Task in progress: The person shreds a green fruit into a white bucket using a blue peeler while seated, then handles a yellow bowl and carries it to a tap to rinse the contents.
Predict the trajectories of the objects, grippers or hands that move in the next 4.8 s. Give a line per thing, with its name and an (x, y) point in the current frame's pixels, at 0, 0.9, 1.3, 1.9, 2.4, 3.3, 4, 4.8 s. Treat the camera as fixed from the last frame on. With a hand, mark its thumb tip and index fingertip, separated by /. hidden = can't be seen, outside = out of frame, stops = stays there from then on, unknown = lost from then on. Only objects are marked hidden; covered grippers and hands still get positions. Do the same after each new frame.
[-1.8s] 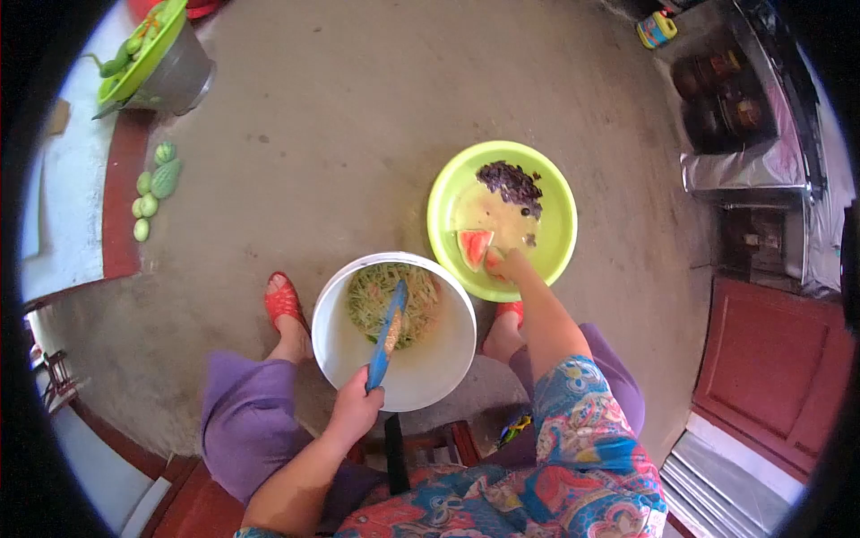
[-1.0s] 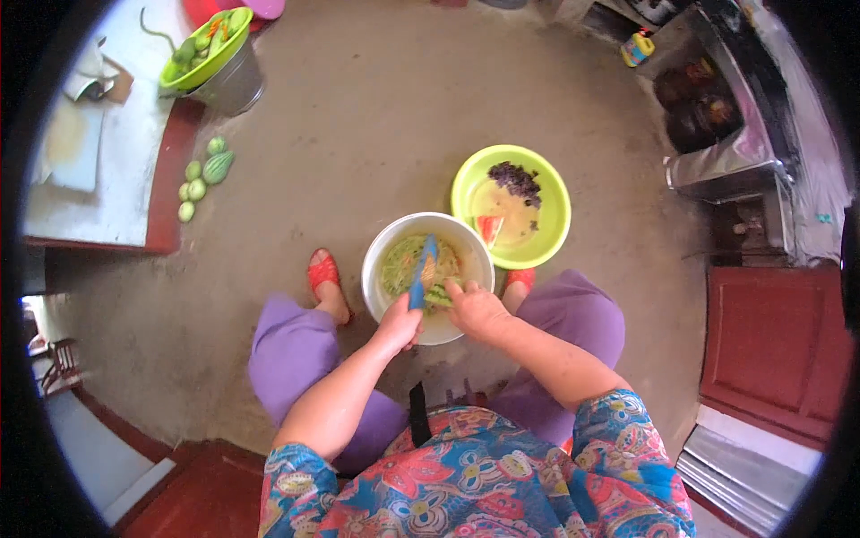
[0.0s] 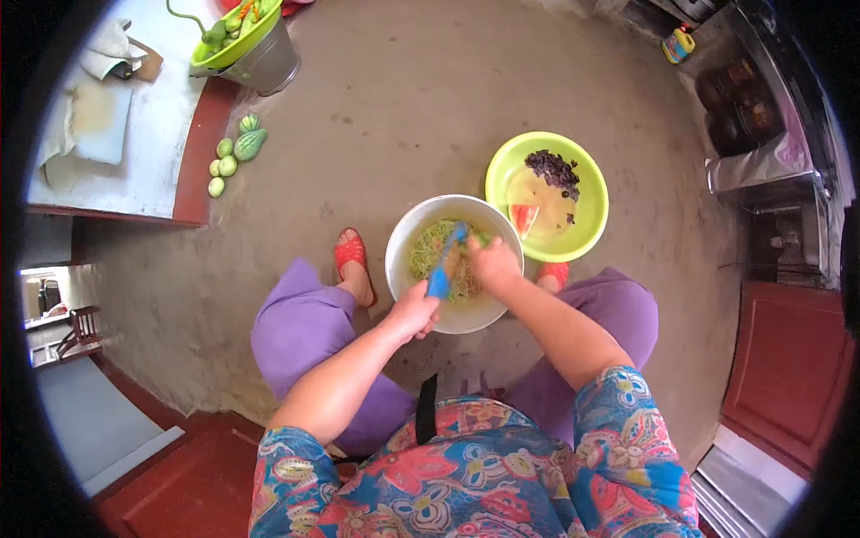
blue handheld grater: (450, 258) (434, 257) (442, 263) (433, 257) (449, 266) (432, 255) (438, 255) (436, 264)
watermelon piece with striped rind: (478, 243) (448, 271) (463, 254) (438, 279) (472, 247) (444, 291) (446, 276) (472, 258)
right hand: (475, 267)/(470, 251) (455, 280)/(452, 268) (464, 267)/(466, 256) (449, 284)/(450, 270) (470, 263)/(476, 249) (462, 293)/(457, 274) (457, 275)/(457, 264) (478, 260)/(473, 242)

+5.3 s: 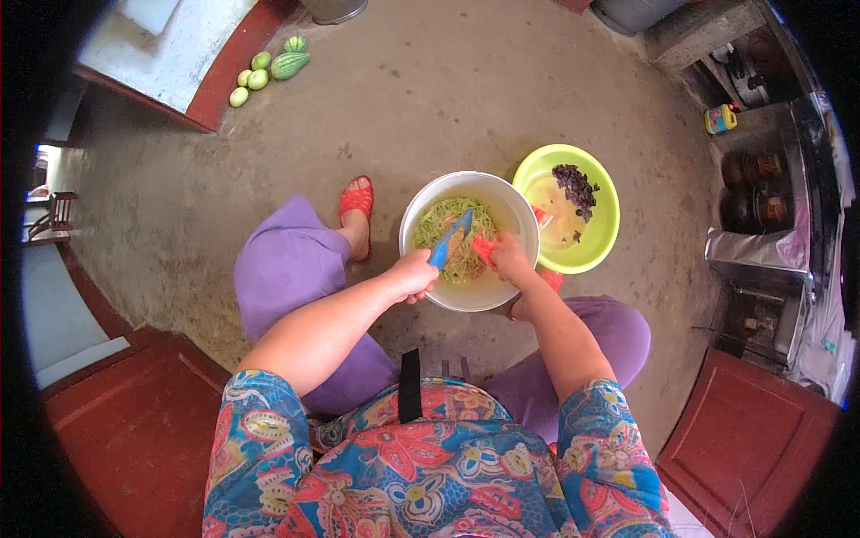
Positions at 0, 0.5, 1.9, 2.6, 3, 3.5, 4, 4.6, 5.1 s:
watermelon piece with striped rind: (485, 252) (477, 259) (462, 251) (485, 228) (458, 240) (469, 237) (455, 252) (455, 246) (470, 238)
right hand: (493, 251)/(491, 243) (473, 256)/(480, 249) (471, 256)/(477, 238) (478, 248)/(484, 237) (462, 250)/(469, 239) (468, 245)/(476, 234) (456, 257)/(456, 243) (462, 252)/(464, 239) (476, 244)/(477, 233)

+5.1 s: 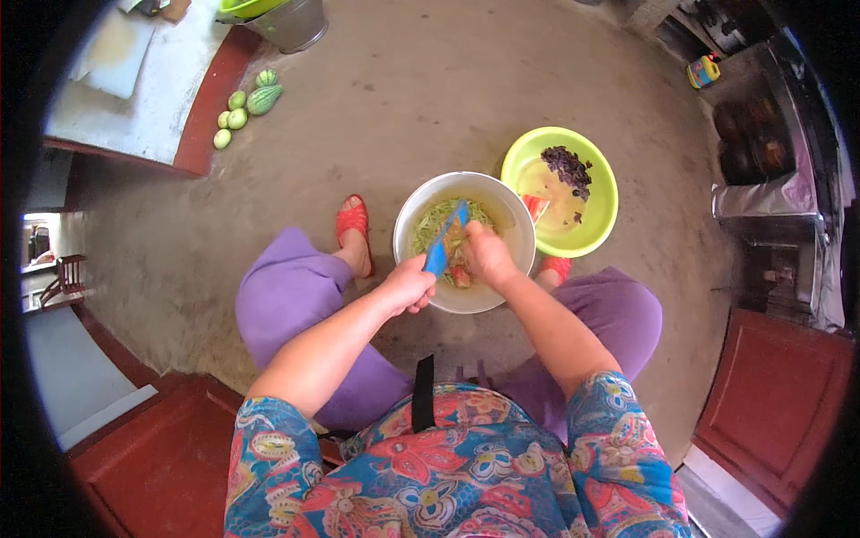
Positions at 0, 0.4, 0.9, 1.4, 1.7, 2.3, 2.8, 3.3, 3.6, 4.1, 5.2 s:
watermelon piece with striped rind: (466, 238) (482, 224) (467, 235) (457, 243) (483, 228) (450, 250) (481, 224) (454, 242) (462, 236) hidden (494, 244)
right hand: (473, 243)/(473, 232) (478, 238)/(480, 226) (470, 243)/(468, 233) (467, 250)/(461, 240) (478, 240)/(478, 232) (462, 253)/(460, 246) (480, 236)/(480, 232) (458, 255)/(460, 242) (465, 245)/(465, 236) (462, 287)/(465, 280) (497, 247)/(494, 224)

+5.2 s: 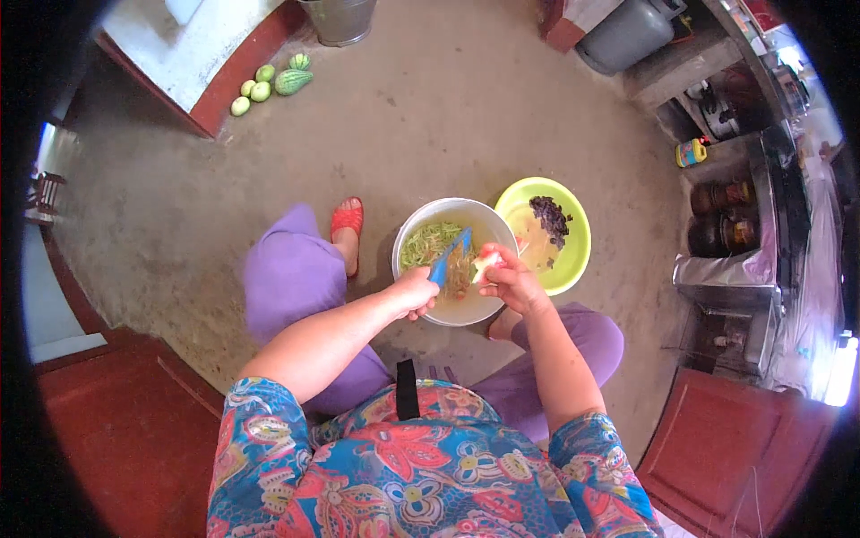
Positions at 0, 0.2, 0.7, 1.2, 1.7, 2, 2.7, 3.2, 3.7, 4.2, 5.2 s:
watermelon piece with striped rind: (485, 266) (473, 270) (440, 271) (462, 261) (448, 268) (471, 268) (455, 268) (453, 268) (479, 266) hidden hidden
watermelon wedge with pale green rind: (520, 247) (520, 247) (520, 247) (520, 247) (520, 247) (520, 247) (520, 247) (520, 247) (520, 247) (520, 247) (541, 203)
left hand: (435, 291)/(436, 289) (434, 293)/(435, 290) (422, 296)/(426, 289) (427, 301)/(432, 295) (416, 298)/(420, 288) (418, 306)/(423, 293) (424, 290)/(424, 285) (423, 298)/(427, 289) (426, 305)/(426, 299) (419, 304)/(423, 298) (434, 291)/(432, 297)
right hand: (488, 269)/(487, 249) (473, 271)/(480, 256) (444, 271)/(454, 263) (466, 255)/(471, 257) (451, 263)/(446, 273) (464, 263)/(460, 270) (459, 271)/(458, 259) (456, 268)/(463, 263) (471, 266)/(477, 265) (533, 233)/(537, 234) (542, 210)/(543, 198)

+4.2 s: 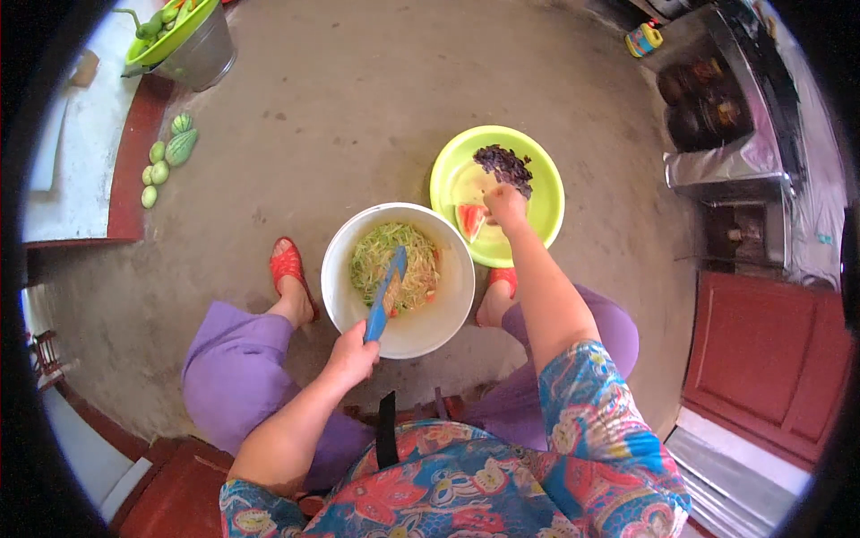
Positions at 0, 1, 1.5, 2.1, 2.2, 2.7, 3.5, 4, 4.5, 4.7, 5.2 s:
blue handheld grater: (387, 292) (385, 291) (384, 299) (380, 271) (376, 269) (387, 282) (372, 284) (394, 292) (376, 286) (400, 297) (380, 284)
watermelon wedge with pale green rind: (470, 219) (473, 174) (415, 322) (414, 322) (409, 317) (412, 280) (389, 309) (421, 271) (388, 313) (430, 277) (386, 312)
left hand: (376, 344)/(380, 332) (386, 327)/(387, 331) (388, 308)/(399, 317) (407, 312)/(397, 301) (400, 306)/(394, 298) (386, 326)/(389, 318) (374, 333)/(377, 323) (380, 341)/(386, 323) (376, 336)/(382, 325) (382, 342)/(390, 328) (375, 330)/(380, 317)
right hand: (488, 198)/(493, 196) (481, 179)/(480, 159) (416, 344)/(412, 277) (419, 341)/(428, 279) (418, 335)/(428, 279) (417, 290)/(415, 254) (400, 316)/(395, 277) (415, 288)/(421, 254) (403, 312)/(408, 271) (419, 291)/(431, 252) (401, 312)/(404, 270)

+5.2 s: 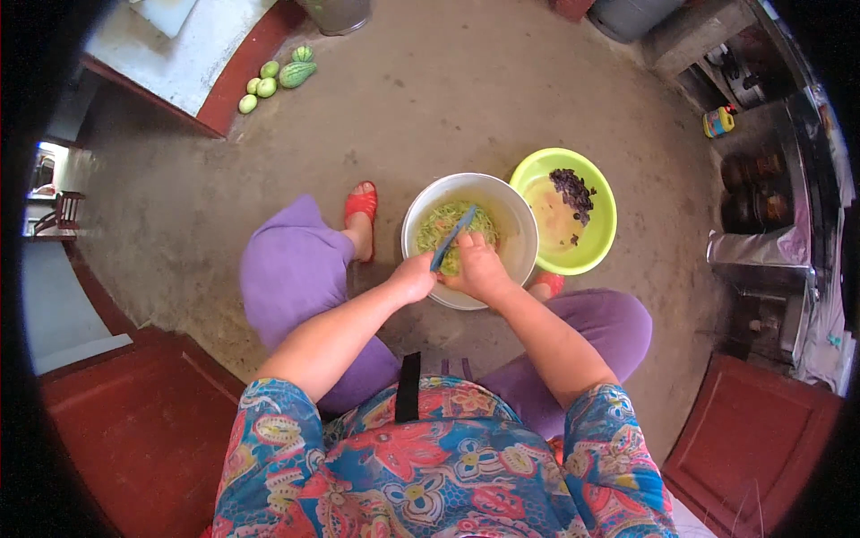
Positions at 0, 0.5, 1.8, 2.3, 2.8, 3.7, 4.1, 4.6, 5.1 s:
blue handheld grater: (453, 238) (467, 249) (462, 236) (478, 245) (478, 235) (468, 233) (462, 231) (473, 248) (457, 230)
watermelon wedge with pale green rind: (451, 261) (491, 245) (473, 254) (499, 248) (481, 272) (490, 249) (478, 247) (503, 231) (468, 249)
left hand: (434, 275)/(441, 268) (440, 287)/(443, 280) (446, 272)/(445, 266) (453, 283)/(454, 279) (466, 260)/(464, 265) (464, 269)/(468, 268) (454, 273)/(459, 272) (459, 285)/(465, 274) (447, 272)/(456, 266)
right hand: (460, 271)/(476, 236) (481, 258)/(500, 230) (471, 264)/(482, 237) (483, 256)/(506, 233) (487, 289)/(479, 249) (490, 252)/(506, 230) (478, 249)/(491, 228) (490, 239)/(502, 222) (472, 247)/(484, 230)

